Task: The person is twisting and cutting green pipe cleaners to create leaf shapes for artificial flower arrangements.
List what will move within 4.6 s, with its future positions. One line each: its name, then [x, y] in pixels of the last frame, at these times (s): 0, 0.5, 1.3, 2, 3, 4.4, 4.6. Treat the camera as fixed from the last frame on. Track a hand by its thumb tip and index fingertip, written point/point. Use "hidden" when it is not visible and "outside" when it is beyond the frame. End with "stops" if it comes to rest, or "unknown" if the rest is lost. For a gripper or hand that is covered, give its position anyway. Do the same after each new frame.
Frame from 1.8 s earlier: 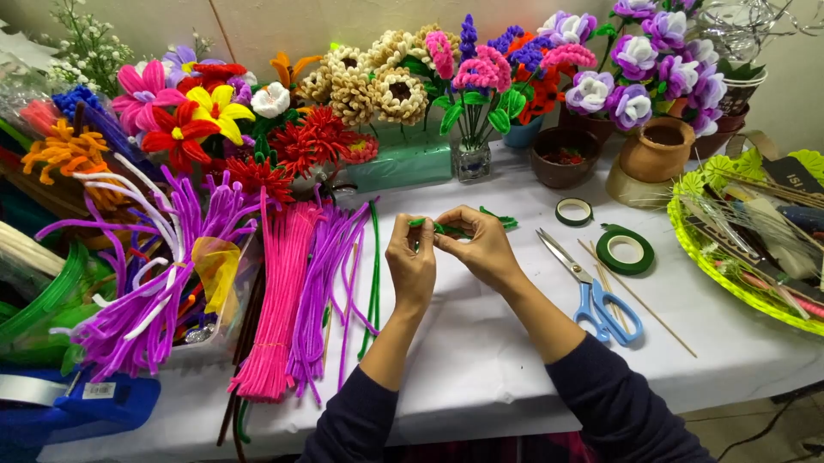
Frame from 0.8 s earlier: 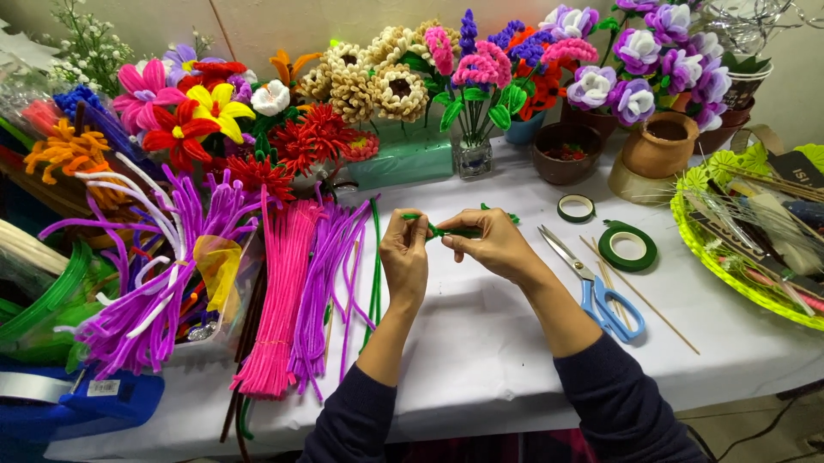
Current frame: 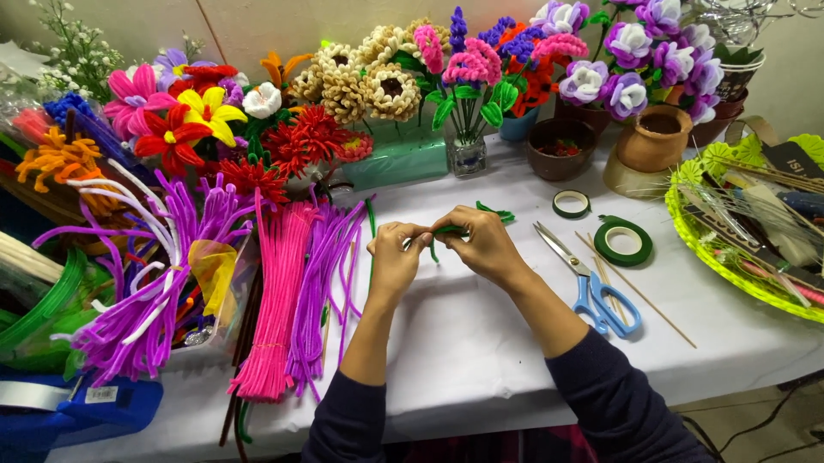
green pipe cleaner leaf: [440, 234] [433, 236] [436, 245] [444, 235] [430, 235] [411, 220] [426, 236]
left hand: [433, 235]/[435, 234] [437, 238]/[438, 234] [435, 228]/[436, 229] [438, 231]/[437, 232] [417, 223]/[420, 227] [419, 216]/[424, 216] [431, 225]/[436, 228]
right hand: [441, 237]/[433, 228] [441, 233]/[432, 227] [428, 225]/[416, 255] [423, 257]/[431, 263] [423, 237]/[419, 222] [418, 234]/[420, 231] [435, 216]/[438, 212]

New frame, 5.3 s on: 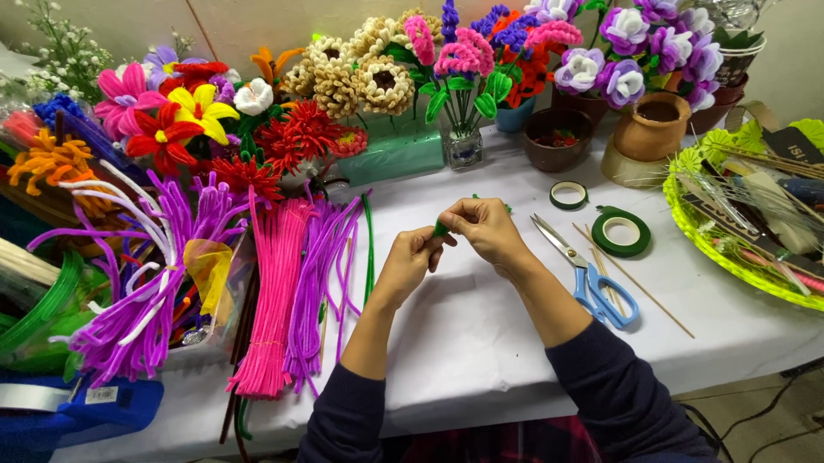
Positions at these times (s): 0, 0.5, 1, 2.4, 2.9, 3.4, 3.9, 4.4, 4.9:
left hand: [443, 236]/[448, 252] [438, 236]/[443, 252] [437, 231]/[438, 251] [449, 237]/[449, 234] [438, 232]/[446, 225] [447, 242]/[455, 242] [450, 236]/[455, 235] [451, 236]/[457, 240] [451, 249]/[452, 247]
right hand: [436, 216]/[435, 223] [441, 221]/[443, 216] [437, 221]/[438, 202] [443, 215]/[442, 215] [439, 210]/[438, 210] [445, 215]/[448, 226] [444, 218]/[449, 227] [447, 219]/[448, 221] [447, 221]/[452, 227]

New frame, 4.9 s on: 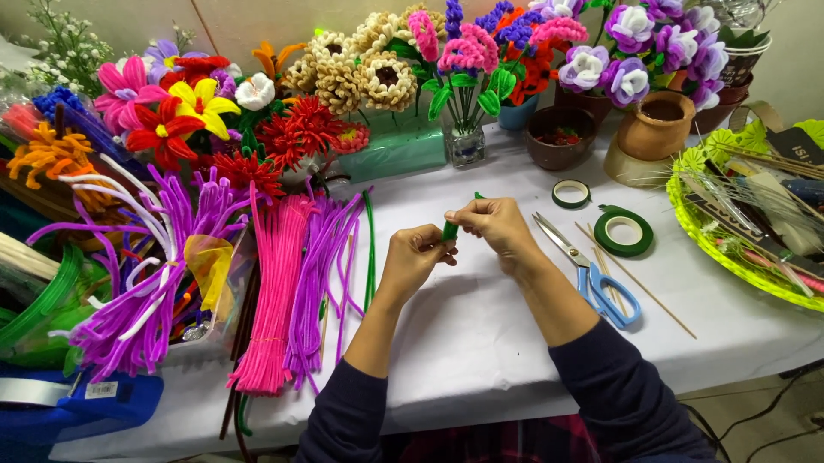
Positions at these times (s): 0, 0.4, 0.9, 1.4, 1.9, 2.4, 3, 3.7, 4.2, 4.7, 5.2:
green pipe cleaner leaf: [451, 229] [445, 222] [440, 241] [427, 236] [422, 235] [416, 233] [411, 222] [406, 218] [416, 224] [414, 223] [402, 221]
left hand: [453, 246]/[454, 243] [452, 239]/[452, 238] [438, 218]/[434, 219] [421, 216]/[425, 224] [415, 214]/[416, 224] [404, 216]/[408, 225] [410, 212]/[413, 214] [400, 208]/[403, 212] [427, 220]/[424, 225] [431, 225]/[429, 229] [420, 222]/[415, 224]
right hand: [449, 217]/[455, 223] [444, 207]/[450, 220] [434, 233]/[430, 230] [432, 242]/[430, 239] [426, 249]/[425, 257] [420, 250]/[418, 257] [430, 231]/[432, 225] [420, 236]/[421, 238] [432, 224]/[435, 228] [433, 240]/[435, 232] [427, 230]/[424, 228]

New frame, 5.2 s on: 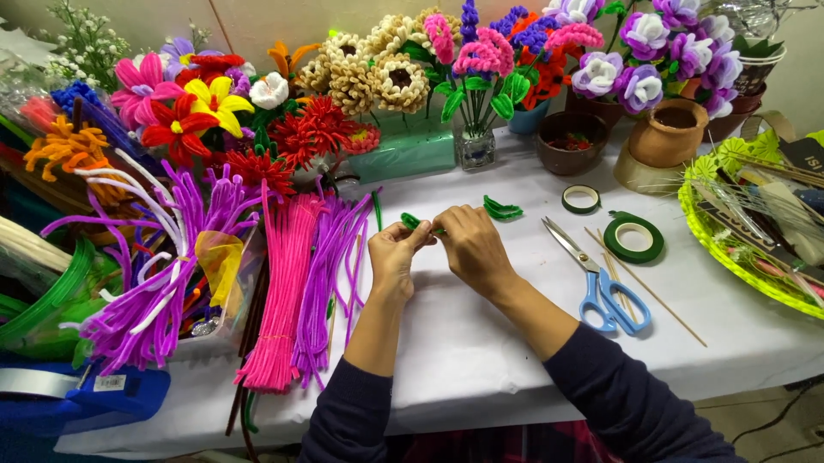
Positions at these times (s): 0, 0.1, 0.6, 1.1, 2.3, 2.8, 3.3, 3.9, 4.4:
green pipe cleaner leaf: [412, 223] [404, 221] [421, 221] [415, 223] [411, 212] [432, 204] [462, 218] [465, 227] [460, 216]
left hand: [430, 224]/[425, 227] [420, 220]/[418, 224] [441, 226]/[434, 225] [426, 225]/[420, 221] [423, 215]/[422, 226] [439, 222]/[438, 216] [463, 238]/[462, 229] [470, 244]/[468, 234] [469, 236]/[468, 228]
right hand: [437, 232]/[434, 231] [431, 233]/[427, 233] [439, 238]/[441, 239] [434, 239]/[437, 242] [428, 235]/[430, 240] [440, 233]/[439, 234] [455, 208]/[456, 213] [465, 209]/[461, 216] [463, 206]/[461, 214]

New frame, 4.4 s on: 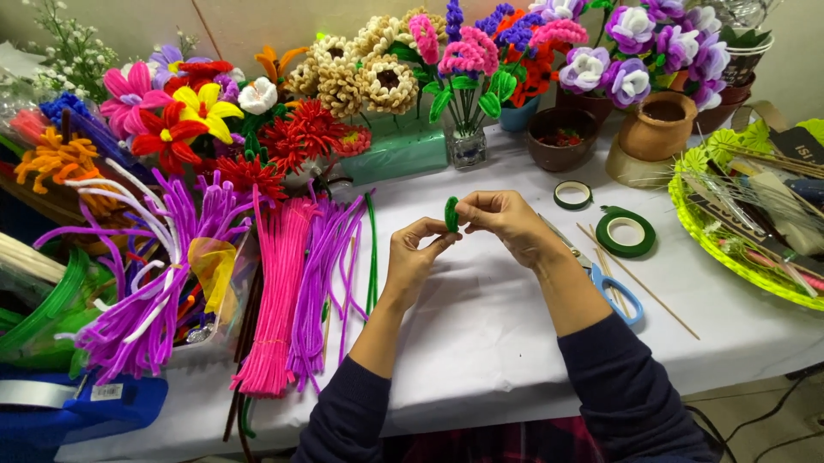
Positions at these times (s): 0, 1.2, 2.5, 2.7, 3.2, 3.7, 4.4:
green pipe cleaner leaf: [452, 215] [454, 221] [433, 207] [416, 203] [417, 206] [423, 203] [417, 205]
green pipe cleaner leaf: [489, 209] [489, 209] [489, 209] [488, 206] [455, 186] [439, 197] [431, 200]
left hand: [461, 234]/[459, 226] [463, 241]/[463, 233] [438, 224]/[434, 219] [429, 220]/[425, 210] [437, 219]/[432, 211] [438, 217]/[432, 208] [438, 219]/[434, 215]
right hand: [454, 205]/[453, 213] [451, 216]/[452, 211] [471, 183]/[469, 186] [498, 203]/[496, 201] [451, 199]/[454, 195] [438, 210]/[443, 208] [429, 215]/[434, 210]

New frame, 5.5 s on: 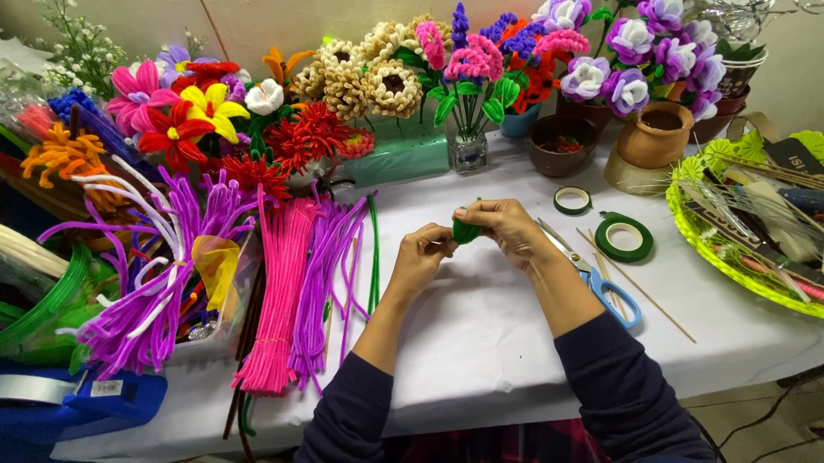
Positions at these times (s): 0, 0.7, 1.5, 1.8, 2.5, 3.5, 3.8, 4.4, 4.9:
green pipe cleaner leaf: [460, 230] [438, 211] [435, 209] [433, 208] [419, 212] [422, 228] stops
green pipe cleaner leaf: [470, 231] [454, 212] [452, 205] [450, 203] [436, 223] [440, 241] [429, 238] stops
left hand: [457, 244]/[461, 236] [448, 228]/[448, 220] [447, 225]/[445, 221] [449, 223]/[447, 218] [433, 221]/[436, 227] [443, 246]/[437, 243] [433, 241]/[429, 239] [432, 238]/[432, 241] [436, 234]/[435, 235]
right hand: [454, 212]/[456, 219] [462, 208]/[457, 214] [446, 216]/[450, 220] [441, 215]/[443, 216] [437, 231]/[435, 228] [428, 257]/[434, 252] [426, 256]/[429, 250] [425, 254]/[427, 250] [432, 242]/[429, 243]

